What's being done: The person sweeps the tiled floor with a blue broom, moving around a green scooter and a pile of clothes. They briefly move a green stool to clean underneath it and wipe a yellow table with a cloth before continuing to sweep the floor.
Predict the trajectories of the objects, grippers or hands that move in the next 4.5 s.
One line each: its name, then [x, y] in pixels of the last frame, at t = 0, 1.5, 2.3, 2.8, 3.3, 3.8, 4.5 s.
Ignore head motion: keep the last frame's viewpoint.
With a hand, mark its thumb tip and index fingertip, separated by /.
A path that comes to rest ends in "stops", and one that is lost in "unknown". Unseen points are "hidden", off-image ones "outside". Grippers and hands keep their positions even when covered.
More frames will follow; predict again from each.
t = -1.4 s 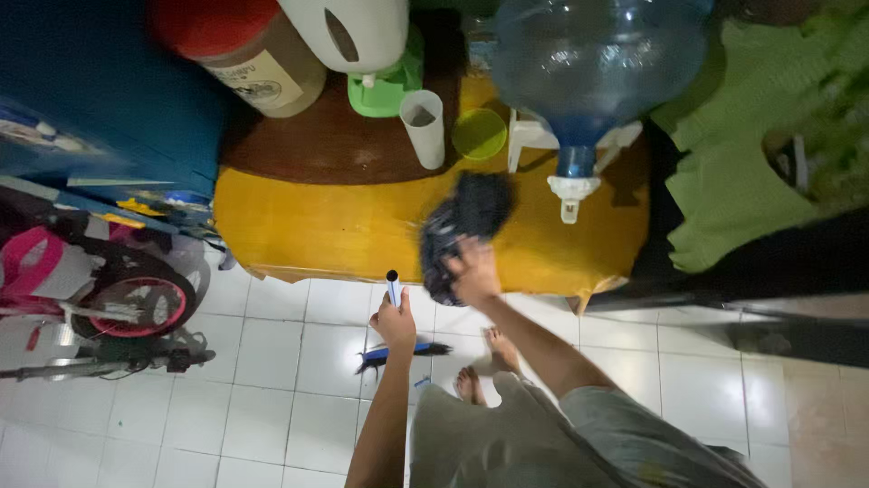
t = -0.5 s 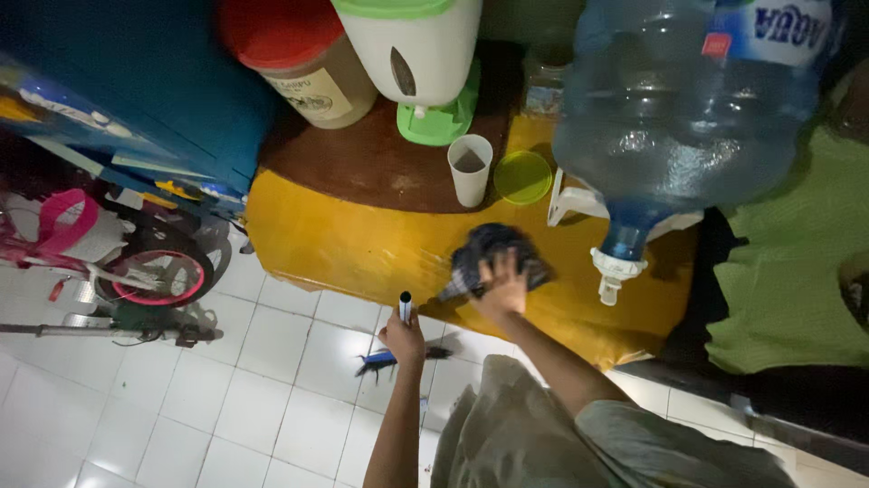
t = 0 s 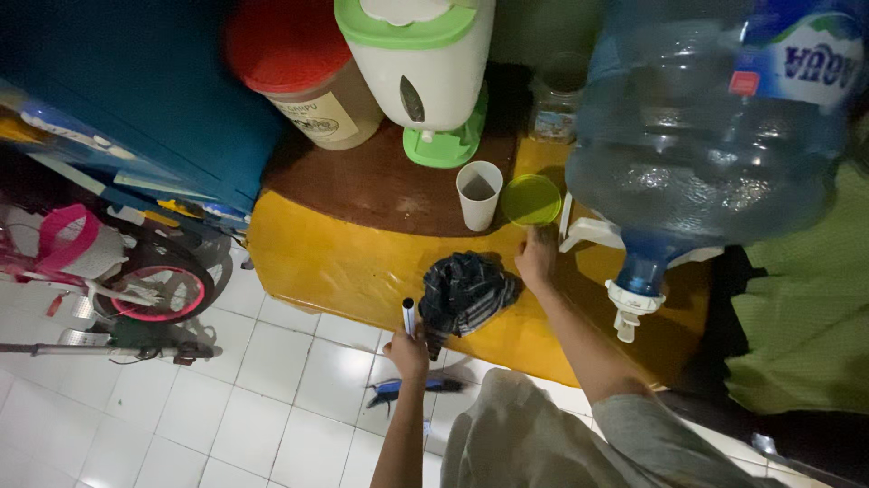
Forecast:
blue broom: [410, 359] [348, 340] [297, 319] [295, 315] [296, 320] [295, 317] [288, 313]
dark striped cloth: [466, 293] [387, 270] [319, 246] [359, 242] [276, 250] [281, 243] [373, 163]
lime green plastic cup: [531, 202] [537, 167] stops
left hand: [420, 323]/[416, 328] [366, 321]/[359, 312] [304, 291]/[299, 290] [299, 297]/[297, 287] [301, 303]/[294, 289] [305, 299]/[303, 290] [297, 292]/[297, 282]
right hand: [523, 242]/[526, 226] [393, 281]/[381, 271] [332, 234]/[322, 229] [330, 265]/[349, 231] [274, 239]/[286, 234] [285, 254]/[264, 252] [323, 185]/[345, 160]

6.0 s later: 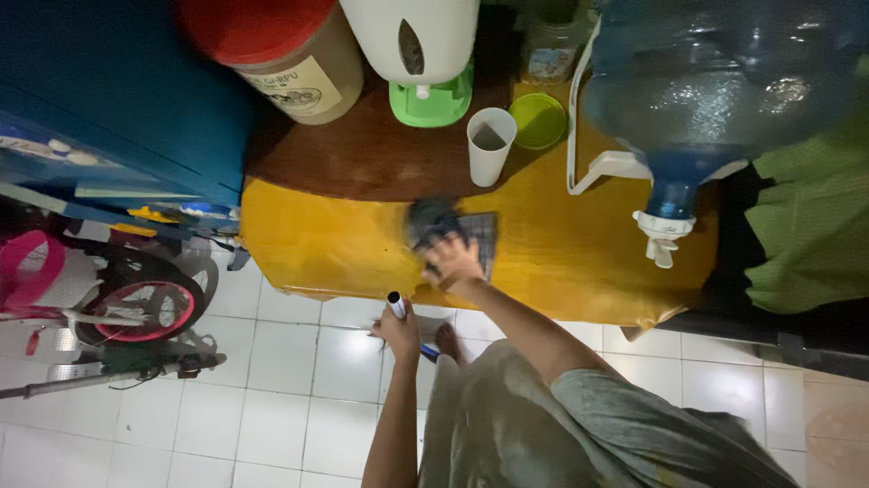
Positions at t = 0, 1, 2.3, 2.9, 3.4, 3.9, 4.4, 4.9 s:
blue broom: [403, 328] [433, 332] [300, 350] [305, 337] [311, 314] [324, 309] [346, 330] [354, 370]
dark striped cloth: [448, 237] [587, 257] [323, 253] [320, 281] [402, 165] [341, 236] [394, 158] [394, 158]
left hand: [406, 299]/[404, 306] [440, 307]/[432, 305] [300, 327]/[304, 340] [300, 310]/[305, 323] [314, 295]/[307, 291] [330, 294]/[315, 286] [359, 305]/[350, 301] [370, 356]/[342, 354]
right hand: [421, 275]/[420, 248] [552, 275]/[579, 240] [327, 230]/[312, 216] [314, 272]/[291, 266] [384, 190]/[402, 153] [341, 225]/[326, 206] [347, 274]/[367, 303] [368, 334]/[371, 336]

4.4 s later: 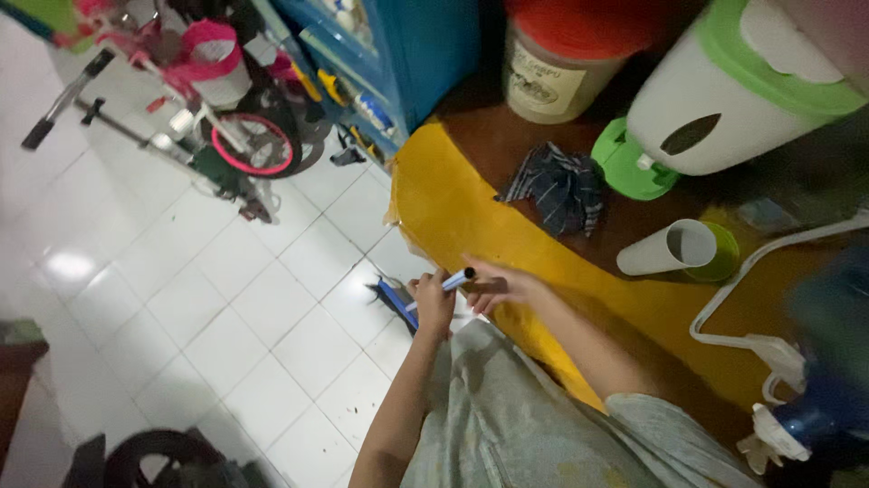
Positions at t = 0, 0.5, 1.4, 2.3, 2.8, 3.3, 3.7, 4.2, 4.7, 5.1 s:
blue broom: [428, 296] [412, 331] [423, 389] [461, 388] [522, 438] outside outside outside outside outside
left hand: [452, 285]/[448, 276] [434, 332]/[416, 313] [342, 464]/[338, 461] [380, 472]/[378, 468] outside outside outside outside outside outside
right hand: [470, 258]/[463, 290] [441, 312]/[441, 315] [442, 416]/[446, 420] [472, 430]/[473, 429] outside outside outside outside outside outside

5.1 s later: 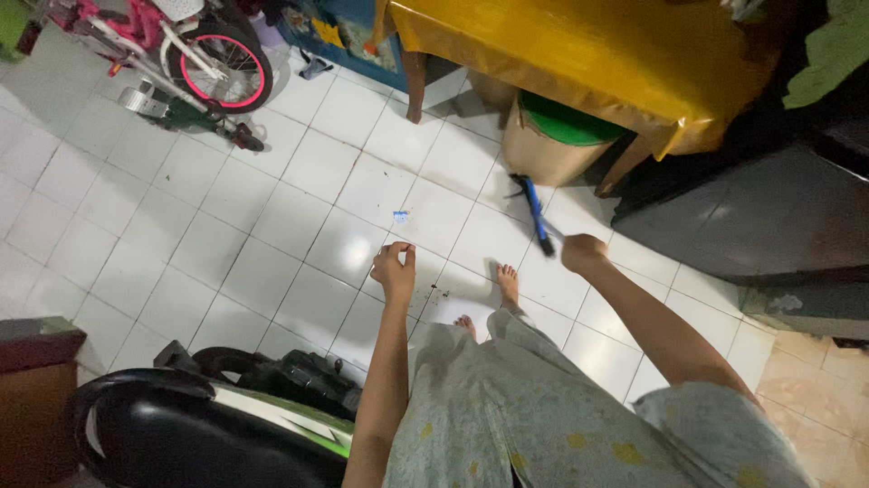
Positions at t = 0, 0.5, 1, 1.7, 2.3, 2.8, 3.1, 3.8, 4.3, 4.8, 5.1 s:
blue broom: [547, 226] [444, 198] [524, 125] [379, 140] [375, 96] [325, 31] outside [283, 100] [416, 207] [382, 180] [322, 151]
left hand: [412, 249]/[409, 250] [417, 209]/[414, 209] [421, 182]/[420, 186] [345, 145]/[343, 151] [311, 137]/[312, 142] [295, 100]/[297, 105] [298, 102]/[300, 107] [327, 167]/[328, 170] [412, 222]/[412, 223] [446, 223]/[448, 223] [443, 227]/[443, 227]
right hand: [571, 254]/[574, 253] [506, 209]/[511, 209] [565, 129]/[570, 128] [439, 109]/[442, 109] [411, 82]/[412, 86] outside [361, 10]/[363, 16] [304, 56]/[308, 55] [374, 152]/[375, 155] [331, 112]/[330, 111] [299, 89]/[300, 91]

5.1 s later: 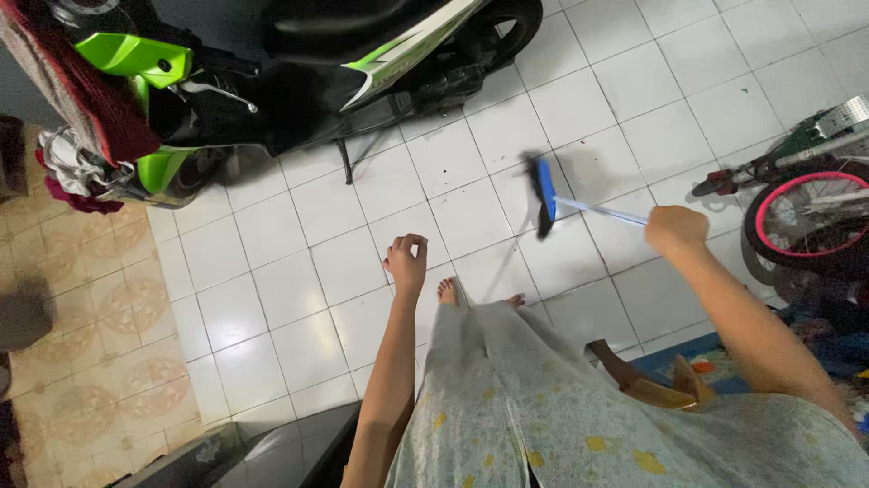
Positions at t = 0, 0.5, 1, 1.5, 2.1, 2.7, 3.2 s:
blue broom: [587, 207] [406, 247] [472, 182] [525, 164] [508, 223] [656, 159] [564, 240]
left hand: [423, 244]/[423, 244] [394, 243]/[393, 242] [378, 234]/[378, 234] [391, 203]/[391, 204] [449, 203]/[449, 202] [505, 192]/[507, 192] [516, 195]/[517, 194]
right hand: [661, 230]/[660, 231] [482, 246]/[481, 246] [548, 200]/[550, 203] [585, 199]/[588, 207] [593, 244]/[601, 244] [715, 212]/[712, 212] [659, 253]/[658, 254]

